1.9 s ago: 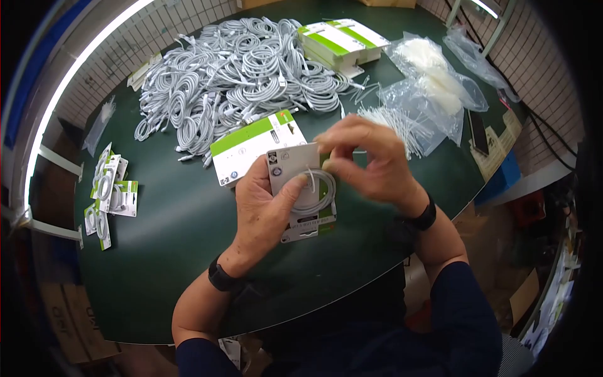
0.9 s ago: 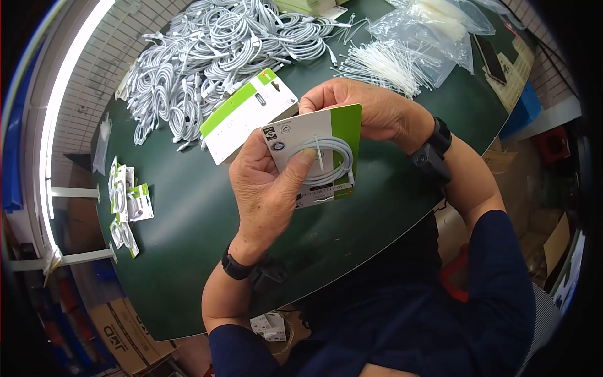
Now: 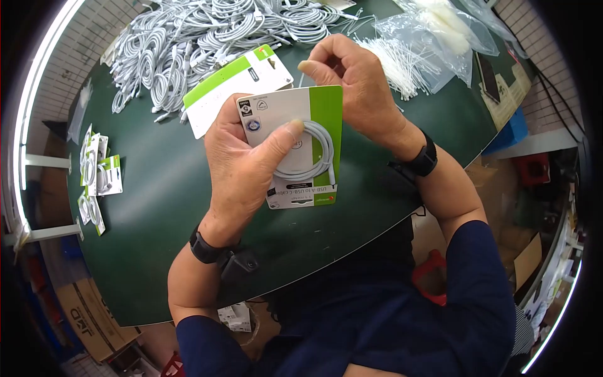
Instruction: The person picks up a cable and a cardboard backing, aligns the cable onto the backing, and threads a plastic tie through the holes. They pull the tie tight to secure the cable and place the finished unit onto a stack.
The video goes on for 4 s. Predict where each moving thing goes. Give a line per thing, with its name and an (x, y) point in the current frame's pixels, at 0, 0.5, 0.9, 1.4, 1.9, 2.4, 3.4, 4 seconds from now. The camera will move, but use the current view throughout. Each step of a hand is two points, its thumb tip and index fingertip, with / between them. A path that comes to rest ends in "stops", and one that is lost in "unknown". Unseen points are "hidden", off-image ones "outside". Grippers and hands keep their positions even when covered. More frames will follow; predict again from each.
green and white backing card: (294, 146) (288, 129) (288, 123) (284, 128) (292, 101) (297, 105) (84, 189) (84, 189)
coiled white USB cable: (301, 151) (286, 123) (289, 119) (285, 123) (291, 90) (304, 93) (85, 177) (85, 177)
left hand: (297, 127)/(279, 99) (251, 91)/(250, 73) (258, 97)/(250, 71) (255, 96)/(248, 74) (281, 116)/(272, 95) (288, 132)/(277, 113) (149, 131)/(147, 124) (144, 96)/(143, 97)
right hand: (303, 67)/(314, 67) (287, 93)/(284, 89) (289, 93)/(287, 88) (285, 106)/(282, 91) (310, 58)/(300, 48) (308, 75)/(319, 17) (291, 100)/(278, 69) (291, 102)/(281, 85)

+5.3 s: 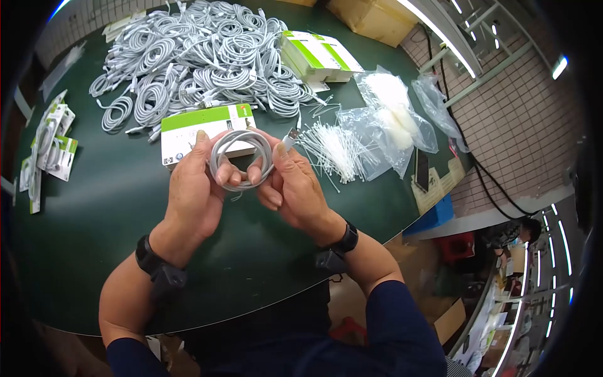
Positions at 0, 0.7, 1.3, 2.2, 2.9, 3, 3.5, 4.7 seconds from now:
coiled white USB cable: (241, 160) (244, 192) (259, 153) (251, 152) (264, 174) (267, 175) (257, 161) (284, 133)
green and white backing card: (203, 132) (203, 132) (203, 132) (203, 132) (203, 132) (203, 132) (203, 132) (221, 132)
left hand: (197, 132)/(234, 138) (241, 194)/(249, 172) (256, 184)/(250, 124) (263, 193)/(279, 177) (254, 213)/(273, 208) (255, 214)/(274, 210) (247, 204)/(262, 201) (205, 166)/(206, 115)
right hand: (277, 147)/(243, 147) (256, 203)/(258, 217) (271, 160)/(260, 180) (272, 189)/(260, 150) (278, 208)/(276, 190) (281, 210)/(279, 193) (271, 199)/(270, 183) (284, 167)/(288, 153)

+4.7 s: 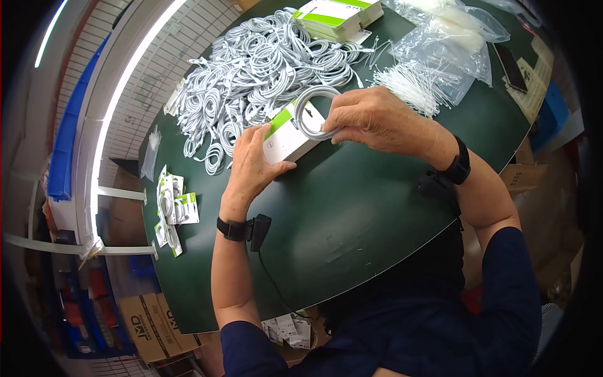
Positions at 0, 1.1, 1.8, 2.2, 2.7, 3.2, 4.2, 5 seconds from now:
coiled white USB cable: (319, 113) (300, 139) (293, 184) (299, 163) (301, 163) (304, 169) (300, 169) (286, 164)
green and white backing card: (290, 132) (308, 176) (300, 196) (295, 178) (298, 178) (304, 179) (300, 175) (296, 165)
left hand: (291, 165)/(270, 127) (303, 186)/(299, 176) (292, 210)/(302, 195) (295, 193)/(297, 171) (286, 172)/(300, 158) (292, 166)/(301, 161) (295, 170)/(301, 166) (281, 169)/(279, 158)
right hand: (338, 140)/(331, 128) (312, 165)/(304, 154) (320, 202)/(305, 200) (323, 183)/(311, 178) (321, 187)/(313, 179) (320, 193)/(309, 182) (320, 187)/(308, 180) (330, 128)/(319, 115)

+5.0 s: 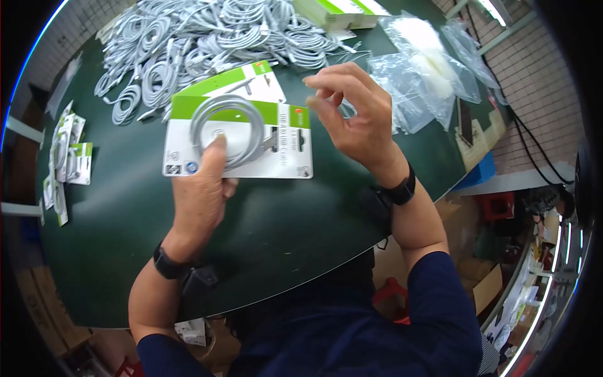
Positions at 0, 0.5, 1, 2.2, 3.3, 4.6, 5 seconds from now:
coiled white USB cable: (228, 132) (162, 108) (208, 132) hidden hidden (244, 121) (255, 101)
green and white backing card: (239, 138) (192, 110) (219, 129) (320, 241) (322, 257) (253, 120) (268, 102)
white zip tie: hidden (338, 117) (335, 90) (299, 126) (337, 195) hidden hidden
left hand: (222, 137)/(219, 123) (162, 120)/(163, 111) (199, 138)/(195, 124) (288, 240)/(307, 220) (289, 252)/(309, 233) (242, 139)/(237, 117) (248, 106)/(238, 90)
right hand: (307, 107)/(307, 87) (347, 119)/(350, 114) (337, 91)/(338, 85) (307, 132)/(305, 125) (326, 208)/(321, 193) (340, 120)/(353, 97) (284, 151)/(278, 146)

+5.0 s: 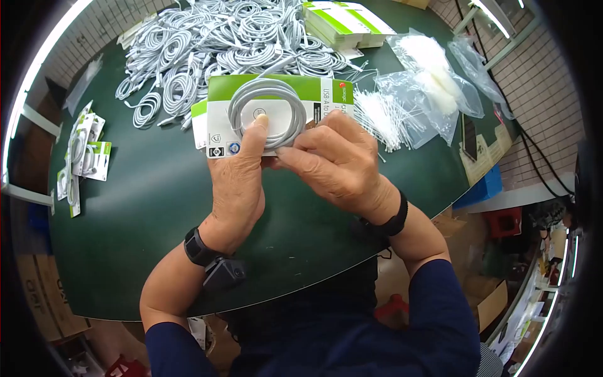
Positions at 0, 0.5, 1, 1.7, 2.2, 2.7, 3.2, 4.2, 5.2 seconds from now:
coiled white USB cable: (267, 114) (263, 111) (261, 110) (276, 114) (281, 119) (277, 115) (275, 114) (289, 123) (284, 122)
green and white backing card: (278, 116) (269, 107) (265, 106) (271, 116) (270, 116) (272, 109) (272, 108) (285, 123) (280, 116)
white zip tie: hidden (273, 163) (271, 171) (293, 155) (287, 169) (282, 183) (282, 189) (296, 124) (289, 159)
left hand: (261, 119)/(252, 104) (254, 113)/(248, 99) (254, 113)/(249, 99) (269, 128)/(264, 113) (267, 129)/(259, 112) (264, 125)/(252, 94) (263, 124)/(254, 98) (278, 133)/(277, 115) (272, 133)/(269, 117)
right hand: (291, 159)/(285, 154) (284, 173)/(279, 170) (274, 179)/(270, 178) (282, 153)/(288, 147) (291, 157)/(288, 150) (283, 176)/(286, 167) (280, 187)/(284, 180) (299, 135)/(298, 127) (303, 162)/(287, 158)

